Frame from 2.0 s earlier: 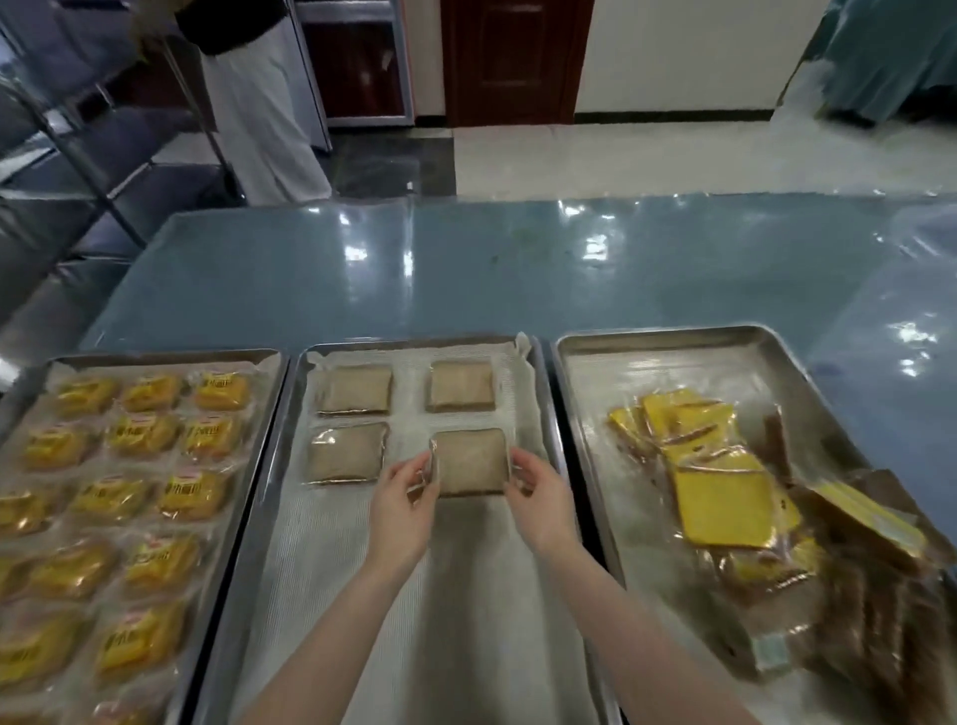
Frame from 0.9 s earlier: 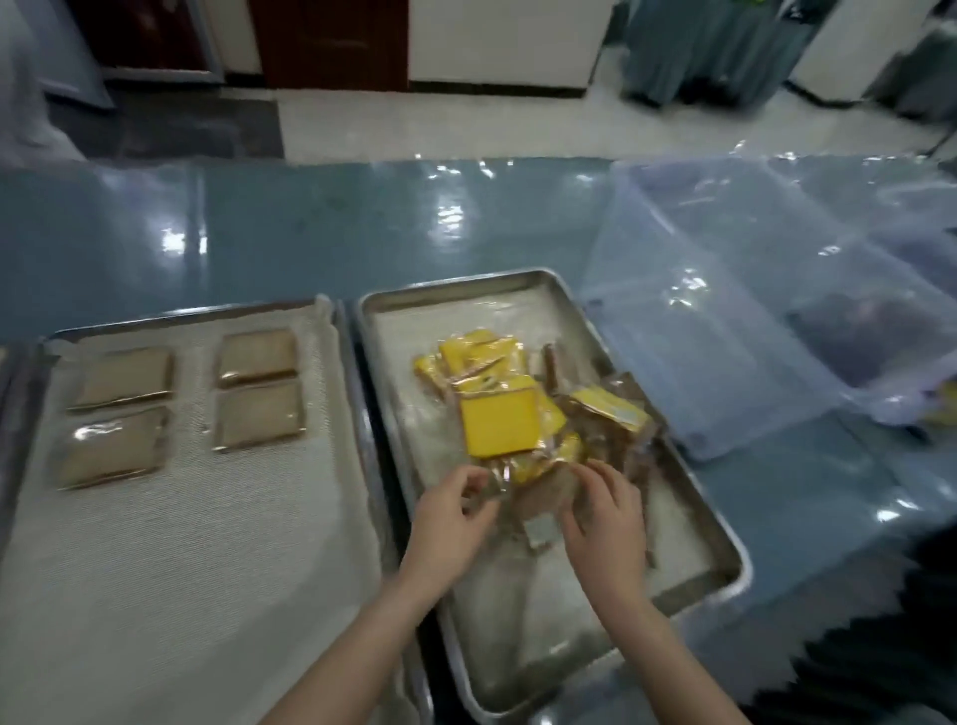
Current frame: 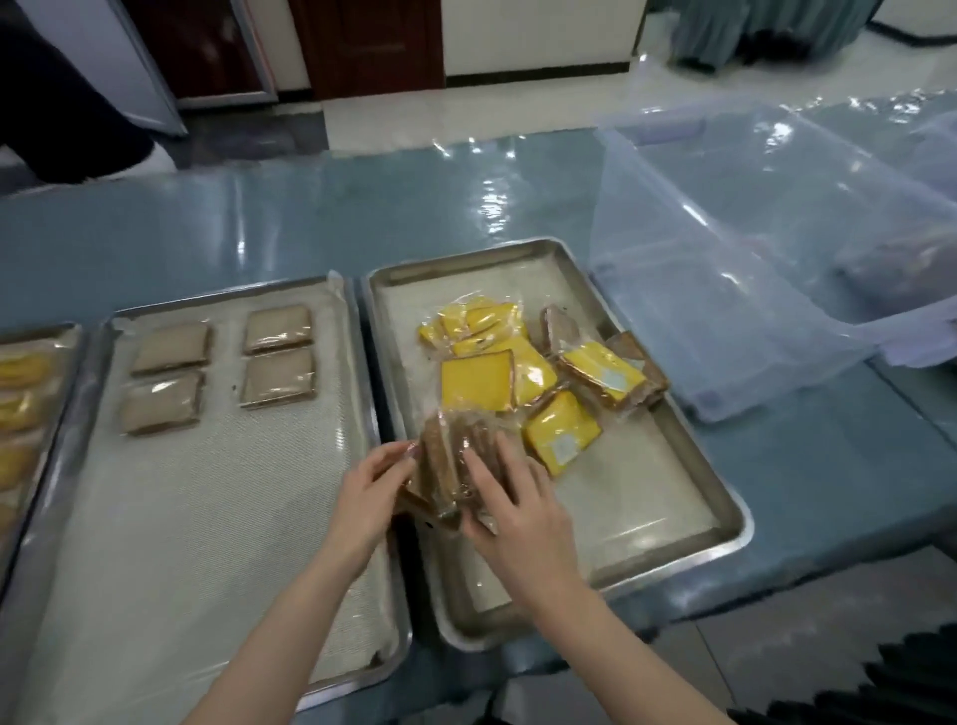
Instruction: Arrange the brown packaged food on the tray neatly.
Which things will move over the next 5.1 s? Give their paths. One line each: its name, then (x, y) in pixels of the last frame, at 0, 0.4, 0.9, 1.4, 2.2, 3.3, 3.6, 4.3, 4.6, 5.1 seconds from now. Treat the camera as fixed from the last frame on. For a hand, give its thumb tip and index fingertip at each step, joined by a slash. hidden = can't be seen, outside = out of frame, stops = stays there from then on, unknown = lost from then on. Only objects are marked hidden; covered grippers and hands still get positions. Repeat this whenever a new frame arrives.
brown wrapped bread slice: (419, 481) (187, 532) (133, 504) (167, 475) (158, 459) (148, 466) stops
brown wrapped bread slice: (481, 456) (285, 547) (291, 576) (291, 576) (291, 576) (295, 571) (274, 562) (242, 452) (271, 442) (276, 441)
brown wrapped bread slice: (464, 460) (266, 559) (268, 582) stops
brown wrapped bread slice: (441, 466) (235, 569) (223, 611) stops
left hand: (411, 459)/(419, 444) (154, 531)/(167, 513) (83, 517)/(92, 489) (53, 480)/(54, 443) (93, 468)/(90, 462) (229, 539)/(240, 518) (233, 530)/(233, 519) (195, 475)/(190, 453) (219, 471)/(225, 443) (229, 483)/(223, 449)
right hand: (468, 509)/(468, 453) (249, 611)/(238, 560) (131, 499)/(181, 459) (182, 454)/(195, 435) (187, 451)/(200, 425) (278, 518)/(284, 485) (264, 526)/(278, 471) (261, 463)/(285, 442) (298, 440)/(314, 415) (298, 442)/(316, 409)

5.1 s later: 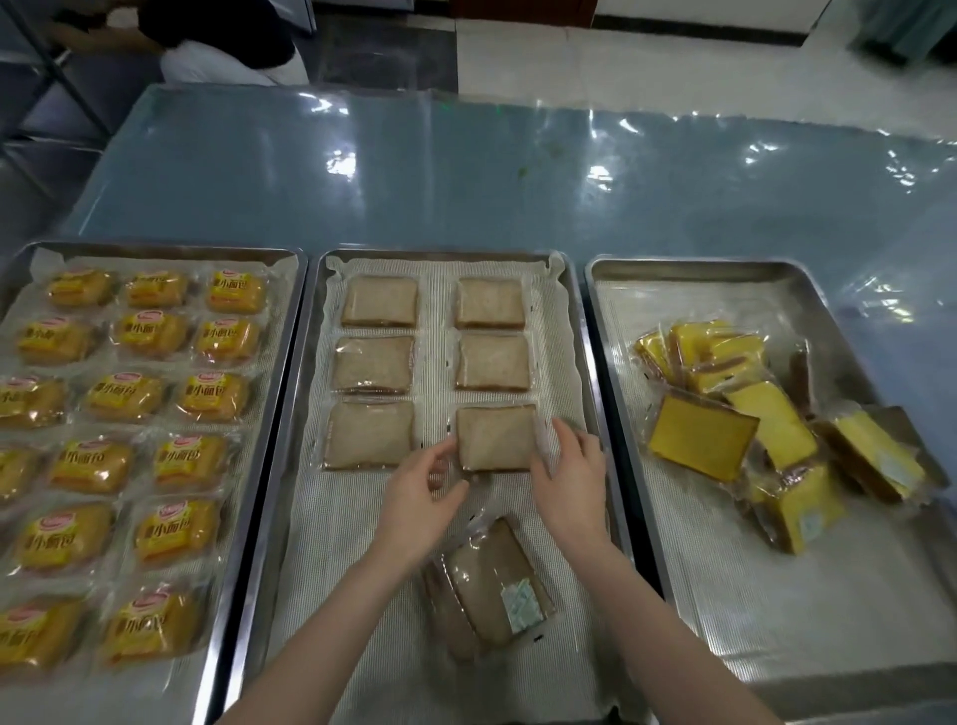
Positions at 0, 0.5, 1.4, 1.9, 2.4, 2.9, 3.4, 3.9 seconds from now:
brown wrapped bread slice: (499, 583) (474, 603) (368, 507) (377, 510) (375, 512) (364, 512) stops
brown wrapped bread slice: (453, 613) (453, 613) (453, 613) (453, 613) (449, 605) (460, 575) (522, 583) (526, 568)
left hand: (466, 481)/(457, 440) (439, 602)/(427, 566) (288, 536)/(302, 516) (330, 587)/(338, 517) (383, 609)/(371, 529) (425, 576)/(428, 590) (498, 596)/(463, 556) (496, 616)/(485, 583)
right hand: (537, 453)/(553, 418) (465, 585)/(476, 544) (382, 553)/(392, 519) (388, 585)/(393, 522) (408, 603)/(436, 536) (470, 569)/(489, 526) (550, 634)/(566, 559) (551, 561)/(533, 511)

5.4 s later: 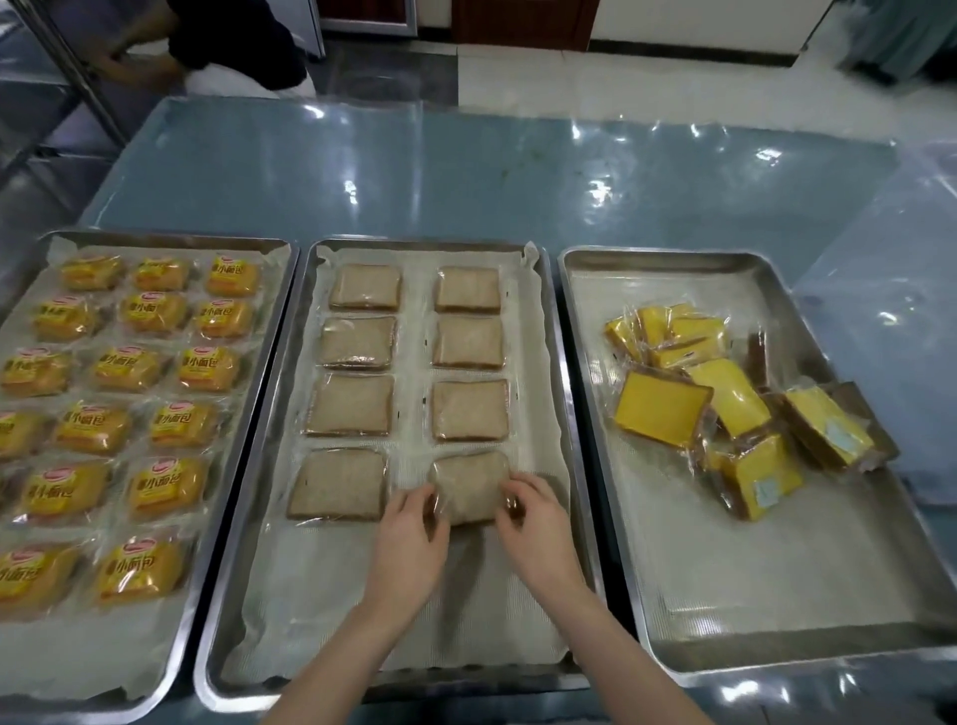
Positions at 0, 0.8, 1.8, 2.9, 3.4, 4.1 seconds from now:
brown wrapped bread slice: (758, 359) (758, 359) (803, 350) (370, 504) (365, 566) (327, 582)
brown wrapped bread slice: (864, 419) (864, 419) (841, 384) (498, 475) stops
yellow wrapped bread slice: (827, 425) (811, 406) (806, 479) stops
left hand: (445, 512)/(440, 491) (759, 377)/(754, 360) (808, 344)/(808, 312) (338, 514)/(329, 478) (360, 616)/(330, 556) (263, 616)/(279, 580)
right hand: (501, 505)/(497, 480) (809, 403)/(834, 387) (868, 401)/(868, 360) (440, 517)/(445, 475) (407, 593)/(420, 567) (352, 623)/(362, 571)

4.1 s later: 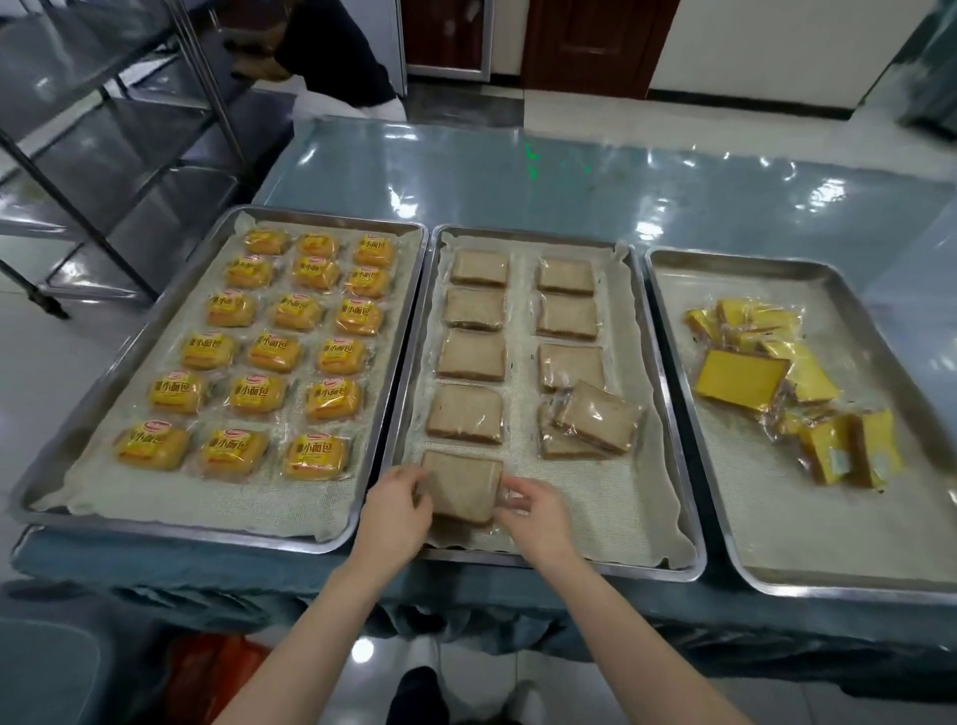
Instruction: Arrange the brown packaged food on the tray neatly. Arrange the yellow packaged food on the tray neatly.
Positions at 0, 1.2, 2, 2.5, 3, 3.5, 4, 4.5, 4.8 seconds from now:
brown wrapped bread slice: (598, 417) (585, 428) (579, 503) (573, 502) (573, 502) (573, 502) (573, 502) hidden hidden
yellow wrapped bread slice: hidden hidden hidden hidden hidden (750, 321) (801, 396) (783, 383) (783, 383)
yellow wrapped bread slice: hidden hidden hidden hidden hidden hidden (808, 408) (791, 392) (791, 392)
yellow wrapped bread slice: (804, 372) (804, 372) (804, 372) (804, 372) (804, 372) (808, 396) (876, 471) (842, 469) (842, 469)
yellow wrapped bread slice: (828, 447) (828, 447) (828, 447) (828, 447) (828, 447) (828, 447) (910, 514) hidden hidden
left hand: (424, 491)/(432, 470) (561, 445)/(557, 399) (567, 506)/(557, 474) (716, 457)/(712, 439) (787, 343)/(756, 318) (785, 351)/(752, 326) (818, 359)/(794, 370) (735, 318)/(712, 304) (712, 307)/(692, 290)
right hand: (488, 511)/(493, 476) (593, 454)/(591, 423) (613, 517)/(609, 491) (820, 487)/(827, 459) (844, 364)/(863, 336) (797, 358)/(806, 322) (885, 408)/(839, 369) (792, 317)/(789, 310) (740, 313)/(746, 305)

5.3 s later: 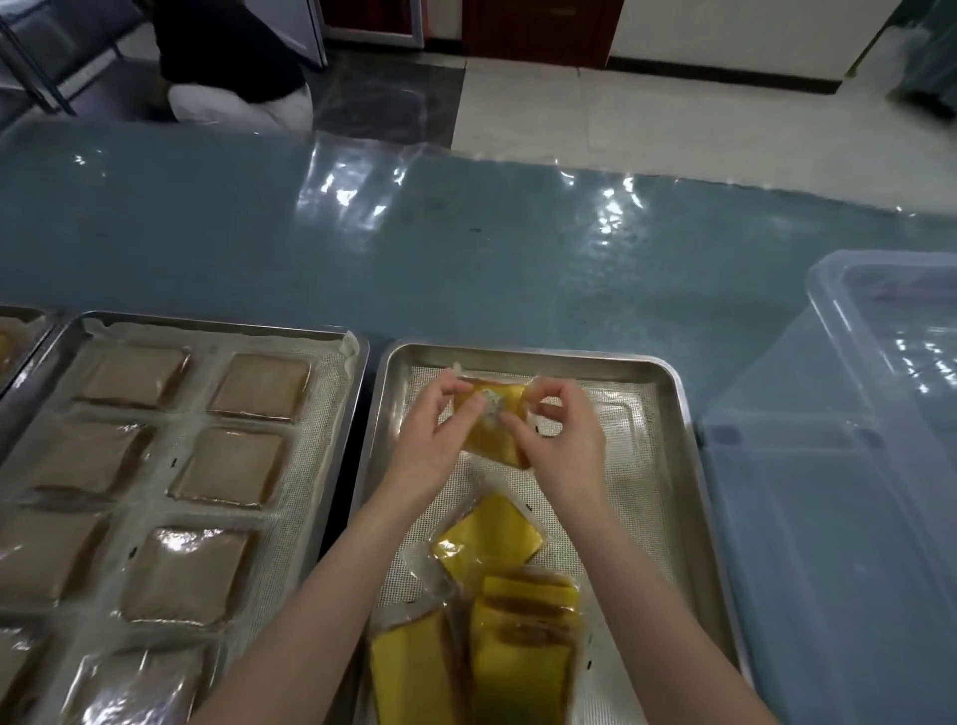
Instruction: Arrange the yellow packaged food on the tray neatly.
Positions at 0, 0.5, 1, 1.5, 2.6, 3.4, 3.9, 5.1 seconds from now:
yellow wrapped bread slice: (492, 419) (466, 416) stops
yellow wrapped bread slice: (487, 540) (487, 540) (487, 540) (487, 540) (582, 418) stops
yellow wrapped bread slice: (529, 593) (529, 593) (529, 593) (529, 593) (529, 593) (522, 584) (477, 519) (451, 506)
yellow wrapped bread slice: (522, 676) (522, 676) (522, 676) (522, 676) (522, 676) (522, 676) (522, 676) (588, 577)
left hand: (488, 394)/(487, 387) (427, 390)/(430, 376) (428, 416)/(422, 385) (447, 479)/(441, 451) (552, 463)/(545, 431) (484, 568)/(483, 543) (440, 514)/(412, 471) (539, 561)/(536, 537)
right hand: (498, 413)/(525, 399) (480, 430)/(500, 400) (495, 434)/(508, 399) (512, 487)/(526, 470) (638, 438)/(637, 418) (560, 567)/(568, 549) (523, 522)/(525, 492) (588, 578)/(609, 534)

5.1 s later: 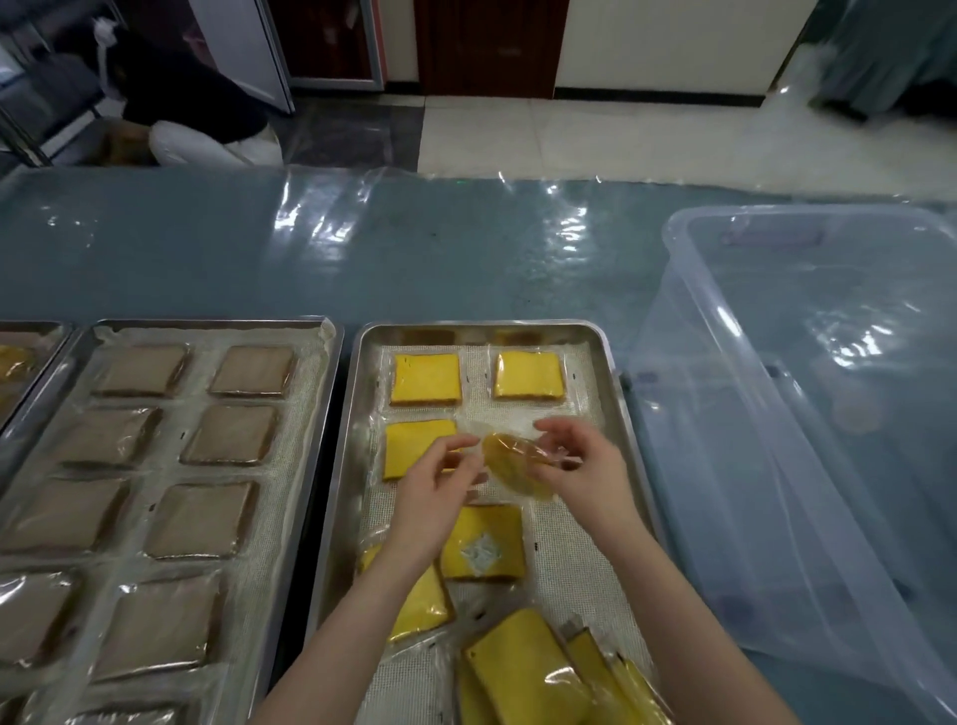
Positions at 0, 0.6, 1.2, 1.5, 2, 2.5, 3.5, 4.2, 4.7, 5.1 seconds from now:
yellow wrapped bread slice: (519, 462) (515, 454) (535, 437) stops
yellow wrapped bread slice: (481, 543) (481, 543) (481, 543) (481, 543) (525, 524) (548, 521) (555, 528) stops
yellow wrapped bread slice: (414, 598) (414, 598) (414, 598) (414, 598) (414, 598) (414, 598) (414, 598) (413, 586) (419, 552) (418, 534)
left hand: (481, 453)/(479, 438) (480, 449)/(460, 439) (499, 455)/(504, 422) (471, 496)/(477, 472) (504, 512)/(495, 481) (550, 516)/(536, 477) (517, 539)/(517, 502) (399, 582)/(408, 502) (402, 592)/(369, 544) (397, 559)/(379, 517)
right hand: (520, 463)/(532, 428) (542, 469)/(553, 446) (559, 455)/(567, 422) (533, 503)/(546, 503) (554, 520)/(565, 500) (552, 556)/(549, 520) (582, 563)/(589, 525) (429, 578)/(424, 501) (445, 519)/(440, 489) (456, 542)/(472, 523)

